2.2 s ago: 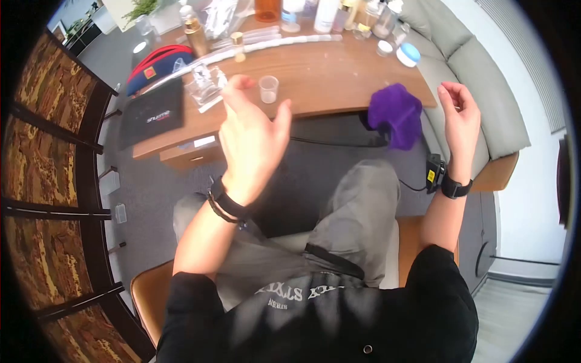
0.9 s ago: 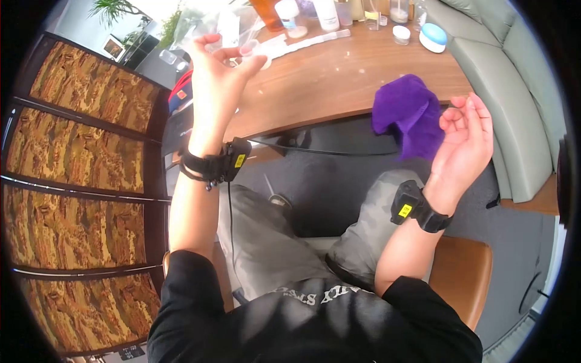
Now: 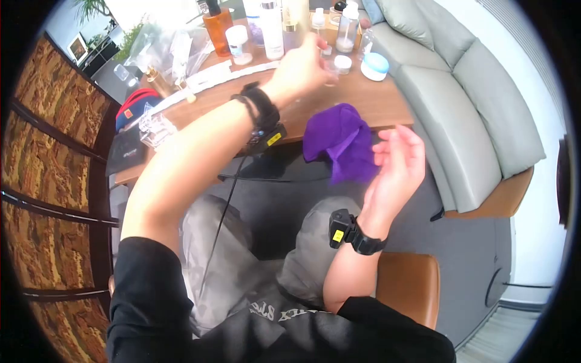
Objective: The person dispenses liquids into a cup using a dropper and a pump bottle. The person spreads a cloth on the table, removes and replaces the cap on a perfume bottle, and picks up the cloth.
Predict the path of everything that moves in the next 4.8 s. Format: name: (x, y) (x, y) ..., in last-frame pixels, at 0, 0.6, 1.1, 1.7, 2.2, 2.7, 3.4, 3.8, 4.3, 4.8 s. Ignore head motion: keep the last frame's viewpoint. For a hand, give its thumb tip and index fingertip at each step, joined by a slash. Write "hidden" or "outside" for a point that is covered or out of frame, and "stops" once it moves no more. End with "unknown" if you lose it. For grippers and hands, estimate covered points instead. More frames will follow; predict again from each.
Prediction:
small clear plastic cup: (329, 74) (345, 80) (350, 78) stops
purple cloth: (340, 141) (340, 141) (340, 141) (353, 151) (291, 115) (278, 124) (277, 73) (267, 75) (265, 130) (255, 134)
left hand: (334, 79)/(320, 48) (344, 86)/(335, 55) (329, 75)/(321, 46) (314, 147)/(316, 138) (232, 123)/(232, 111) (217, 113)/(219, 99) (183, 53)/(188, 44) (186, 54)/(192, 46) (215, 156)/(222, 151) (278, 178)/(259, 138)
right hand: (395, 131)/(397, 126) (395, 134)/(395, 130) (370, 139)/(384, 130) (381, 156)/(377, 139) (362, 124)/(344, 94) (369, 114)/(342, 80) (361, 53)/(352, 36) (342, 43)/(333, 26) (335, 135)/(322, 131) (285, 153)/(286, 129)

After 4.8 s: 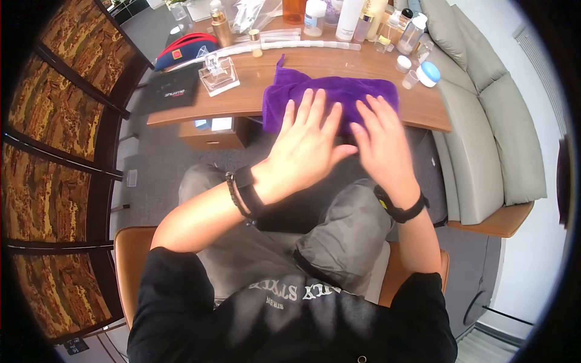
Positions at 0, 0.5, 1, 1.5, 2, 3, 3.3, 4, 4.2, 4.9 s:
purple cloth: (330, 102) (331, 98) (329, 88) (330, 80) (326, 69) (325, 60) (325, 59) (320, 60) (320, 60) (325, 63)
left hand: (347, 148)/(337, 107) (349, 138)/(335, 96) (341, 125)/(334, 85) (338, 113)/(334, 79) (344, 100)/(334, 68) unknown
right hand: (359, 126)/(363, 105) (347, 119)/(355, 94) (344, 108)/(351, 83) (346, 104)/(351, 78) (348, 94)/(350, 68) (344, 78)/(345, 57) (343, 79)/(344, 57) (350, 42)/(357, 57) (324, 43)/(339, 53) (274, 58)/(318, 40)

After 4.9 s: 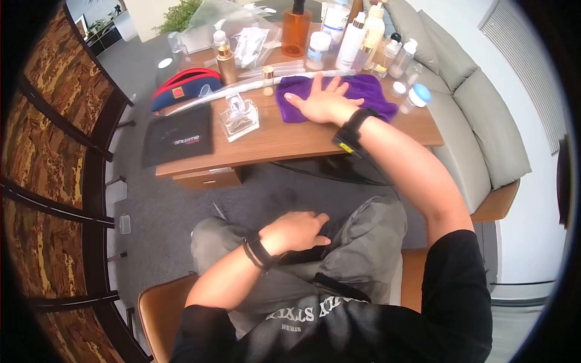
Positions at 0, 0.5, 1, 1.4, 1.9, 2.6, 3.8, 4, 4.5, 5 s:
purple cloth: (334, 98) (335, 109) (329, 113) stops
right hand: (287, 96)/(323, 74) (286, 108)/(319, 86) (329, 117)/(352, 95) (338, 126)/(357, 102) (298, 129)/(311, 99) (325, 131)/(345, 96) (313, 129)/(328, 93) (287, 135)/(288, 105) (326, 129)/(342, 97) (345, 132)/(358, 110)

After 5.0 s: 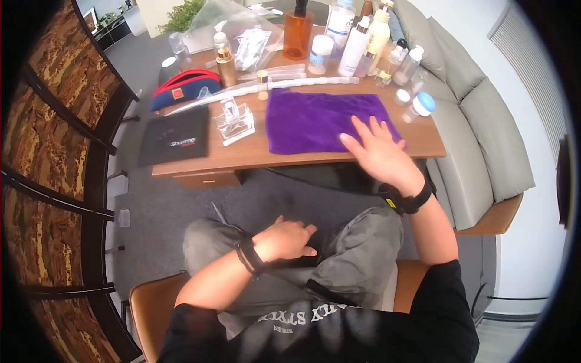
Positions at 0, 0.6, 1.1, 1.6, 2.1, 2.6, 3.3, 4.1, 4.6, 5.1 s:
left hand: (315, 254)/(312, 228) (316, 253)/(314, 226) (315, 251)/(313, 225) (323, 244)/(325, 219) (279, 173)/(276, 160) (140, 114)/(162, 84) unknown
right hand: (342, 140)/(358, 117) (328, 138)/(341, 110) (273, 145)/(277, 113) (277, 131)/(284, 102) (379, 95)/(374, 83) (427, 101)/(389, 82) (411, 99)/(368, 79) (389, 226)/(372, 233) (448, 160)/(398, 104) (481, 156)/(481, 117)

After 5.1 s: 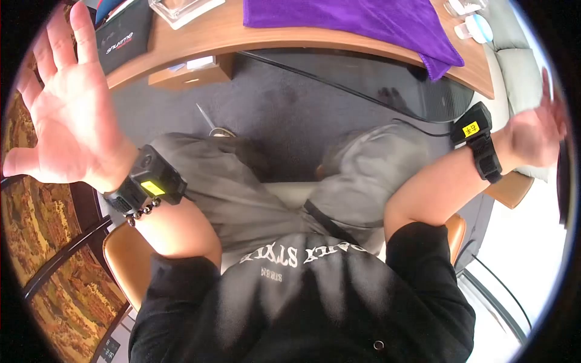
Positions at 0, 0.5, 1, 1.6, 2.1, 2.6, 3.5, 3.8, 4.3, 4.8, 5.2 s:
square glass perfume bottle: (185, 9) (185, 9) (185, 9) (185, 9) (185, 9) (185, 9) (184, 2) outside (287, 11) (259, 22) outside
clear perfume cap: outside outside outside outside outside outside outside outside outside outside (413, 12)

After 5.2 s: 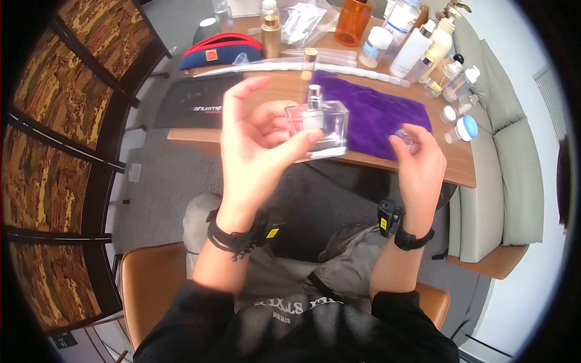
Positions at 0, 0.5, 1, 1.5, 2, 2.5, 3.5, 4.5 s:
square glass perfume bottle: (318, 129) (316, 134) (353, 138) (413, 147) (442, 145) (434, 144) (441, 144) (435, 144)
left hand: (312, 136)/(268, 81) (325, 142)/(280, 97) (338, 161)/(315, 98) (301, 119)/(320, 106) (280, 111)/(300, 106) (291, 118)/(305, 110) (294, 120)/(308, 113) (296, 121)/(309, 115)
right hand: (396, 139)/(408, 128) (337, 165)/(370, 105) (335, 169)/(374, 94) (405, 135)/(432, 99) (422, 132)/(460, 117) (420, 138)/(450, 118) (420, 125)/(461, 119) (419, 133)/(451, 122)

